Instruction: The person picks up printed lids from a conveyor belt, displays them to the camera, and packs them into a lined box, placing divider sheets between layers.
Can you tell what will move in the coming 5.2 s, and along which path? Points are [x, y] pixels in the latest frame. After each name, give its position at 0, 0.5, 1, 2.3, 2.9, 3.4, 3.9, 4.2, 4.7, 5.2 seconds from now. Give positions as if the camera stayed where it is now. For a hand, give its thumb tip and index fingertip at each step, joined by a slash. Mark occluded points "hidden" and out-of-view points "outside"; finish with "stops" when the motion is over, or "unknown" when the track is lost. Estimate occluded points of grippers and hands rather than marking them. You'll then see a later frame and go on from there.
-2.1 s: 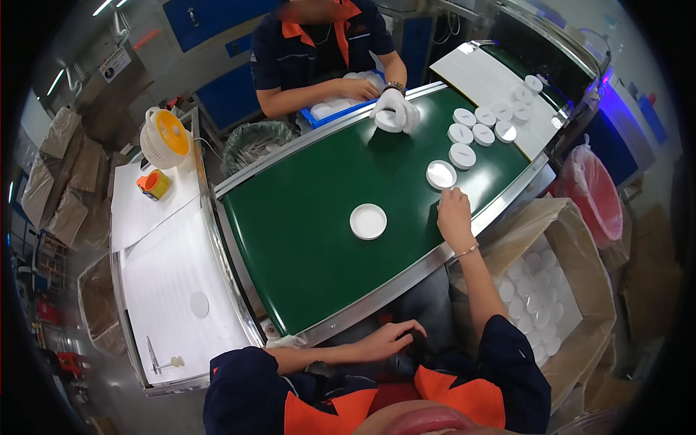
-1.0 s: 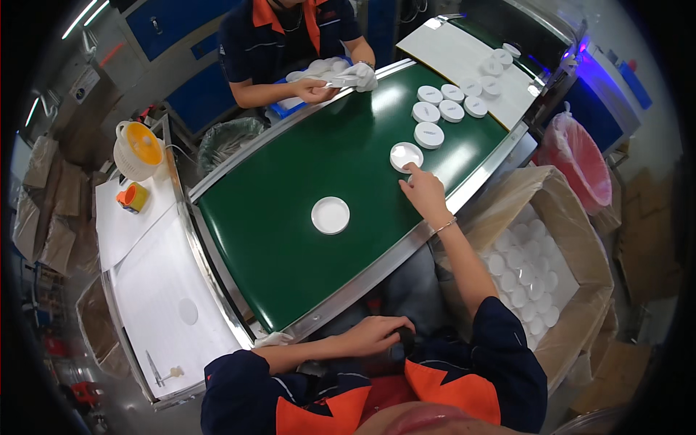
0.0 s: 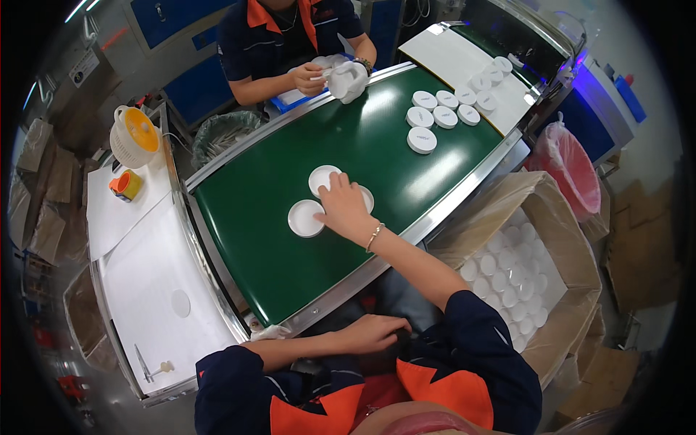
bunch of three white lids: [328, 200] [324, 205] [318, 206] [481, 222] [487, 222] [560, 283] [556, 287] [548, 285] [538, 278] hidden
left hand: [393, 338]/[407, 329] [394, 337]/[409, 329] [385, 340]/[401, 332] [391, 327]/[390, 336] [394, 309]/[402, 309] [396, 310]/[401, 320] [417, 318]/[416, 334] [416, 318]/[416, 334] [405, 315]/[411, 324] [404, 327]/[412, 323]
right hand: [316, 217]/[325, 195] [301, 209]/[309, 187] [321, 217]/[319, 202] [491, 239]/[480, 210] [498, 241]/[487, 212] [558, 291]/[560, 280] [555, 295]/[556, 285] [548, 291]/[549, 285] [535, 279]/[536, 275] [392, 200]/[388, 176]

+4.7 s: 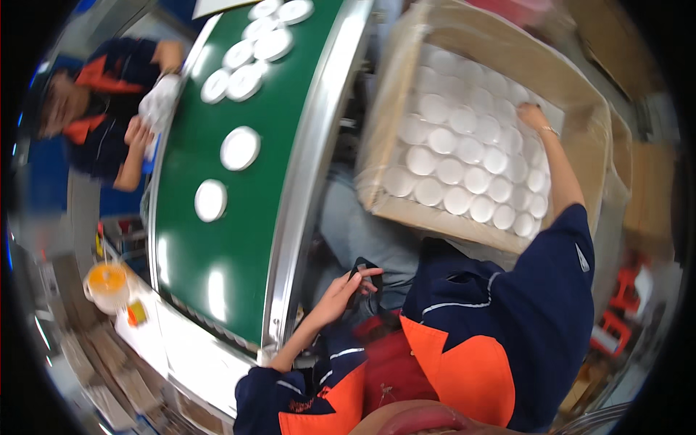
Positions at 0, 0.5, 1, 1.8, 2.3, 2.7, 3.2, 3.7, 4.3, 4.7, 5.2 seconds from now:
white printed lid: [239, 148] [239, 148] [240, 153] [328, 189] [560, 114] [553, 118] [554, 117] hidden hidden hidden hidden
left hand: [360, 273]/[380, 271] [361, 291]/[374, 275] [359, 287]/[355, 294] [357, 293]/[367, 280] [380, 290]/[393, 281] [378, 285]/[389, 279] [384, 286]/[394, 281] [378, 292]/[385, 288] [359, 284]/[374, 273] [356, 285]/[371, 271] [369, 281]/[382, 269]
right hand: [520, 115]/[519, 108] [261, 177]/[237, 164] [249, 169]/[243, 161] [381, 179]/[339, 166] [556, 123]/[558, 120] [544, 128]/[546, 115] [582, 210]/[577, 207] [586, 210]/[586, 205] [596, 203]/[599, 197] stops

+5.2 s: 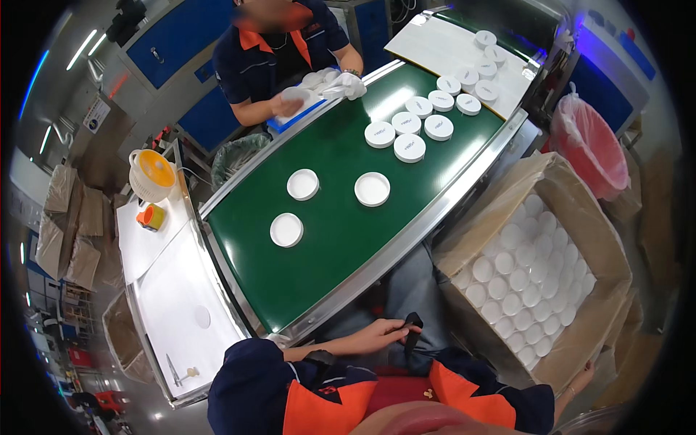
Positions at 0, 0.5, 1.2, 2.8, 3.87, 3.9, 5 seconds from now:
white divider sheet: hidden [611, 332] [593, 275] [569, 257] [564, 257] [565, 256] [543, 274]
left hand: [408, 332]/[420, 330] [405, 329]/[417, 328] [398, 342]/[385, 343] [513, 266]/[522, 243] [490, 255]/[500, 232] [492, 253]/[503, 229] [475, 260]/[489, 240]
right hand: [585, 365]/[588, 361] [592, 366]/[595, 360] [553, 283]/[553, 260] [519, 273]/[532, 252] unknown

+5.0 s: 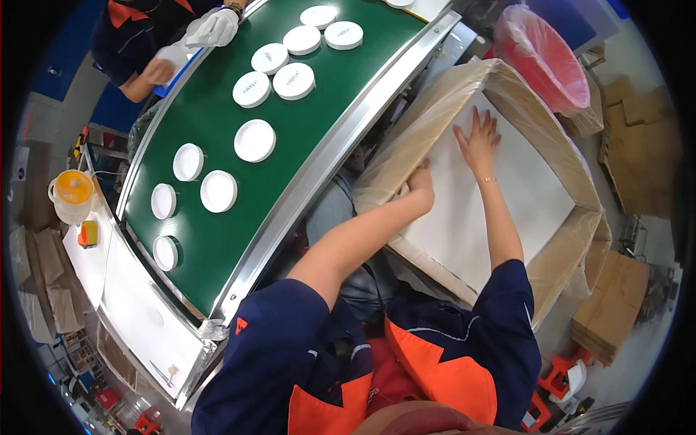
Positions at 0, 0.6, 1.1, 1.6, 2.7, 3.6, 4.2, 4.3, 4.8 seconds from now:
white divider sheet: [495, 201] [483, 193] stops
bunch of four white lids: [184, 199] [184, 199] [184, 199] [156, 234] [180, 234] [196, 236] [418, 205] [423, 195] [430, 197]
left hand: [412, 184]/[426, 159] [427, 196]/[430, 174] [164, 271]/[155, 236] [174, 228]/[169, 213] [195, 235]/[213, 215] [203, 244]/[208, 216] [378, 190]/[408, 165] [387, 187]/[413, 165] [445, 201]/[445, 196]
right hand: [455, 131]/[475, 110] [527, 225]/[539, 216] [461, 241]/[472, 213] [435, 159]/[448, 140] [421, 166]/[431, 147] [474, 206]/[480, 192] [457, 217]/[462, 195] [455, 222]/[459, 199] [490, 202]/[496, 183]

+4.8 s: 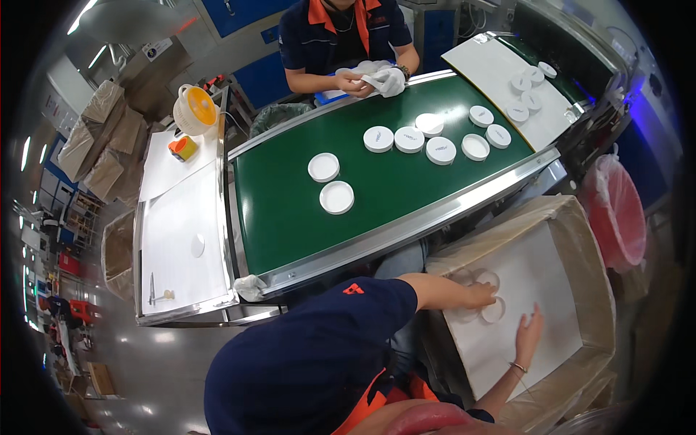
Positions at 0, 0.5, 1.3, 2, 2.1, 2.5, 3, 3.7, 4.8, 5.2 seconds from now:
bunch of four white lids: [478, 297] [475, 294] [467, 327] [464, 318] stops
bunch of four white lids: [331, 183] [331, 183] [331, 183] [314, 192] [313, 191] [349, 189] [320, 181] [320, 186] [319, 188] [316, 190]
left hand: [488, 306]/[490, 303] [470, 314]/[473, 301] [462, 310]/[477, 303] [319, 191]/[315, 169] [319, 192]/[315, 179] [345, 195]/[345, 183] [326, 185]/[323, 179] [457, 171]/[458, 158] [318, 192]/[335, 169] [315, 194]/[331, 186]
right hand: [524, 319]/[536, 305] [483, 308]/[488, 299] [470, 343]/[469, 345] [471, 315]/[471, 316] [469, 315]/[469, 316] stops

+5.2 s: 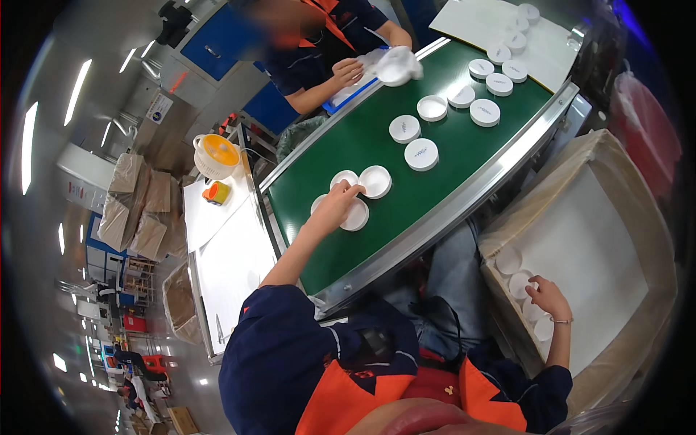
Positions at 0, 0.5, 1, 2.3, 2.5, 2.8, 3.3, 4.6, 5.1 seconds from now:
bunch of four white lids: [351, 198] [376, 175] [523, 229] [570, 300] hidden hidden hidden hidden hidden
left hand: [351, 203]/[364, 191] [374, 195]/[371, 169] [511, 216]/[530, 219] [528, 286]/[534, 281] [531, 284]/[537, 277] [535, 285]/[544, 273] [186, 268]/[250, 303] unknown
right hand: [528, 288]/[531, 282] [531, 287]/[535, 280] [523, 289]/[527, 280] [585, 324]/[586, 323] [562, 360]/[564, 361] [563, 338]/[565, 340] [575, 263]/[575, 258] [530, 237]/[527, 237] [528, 239]/[525, 238]

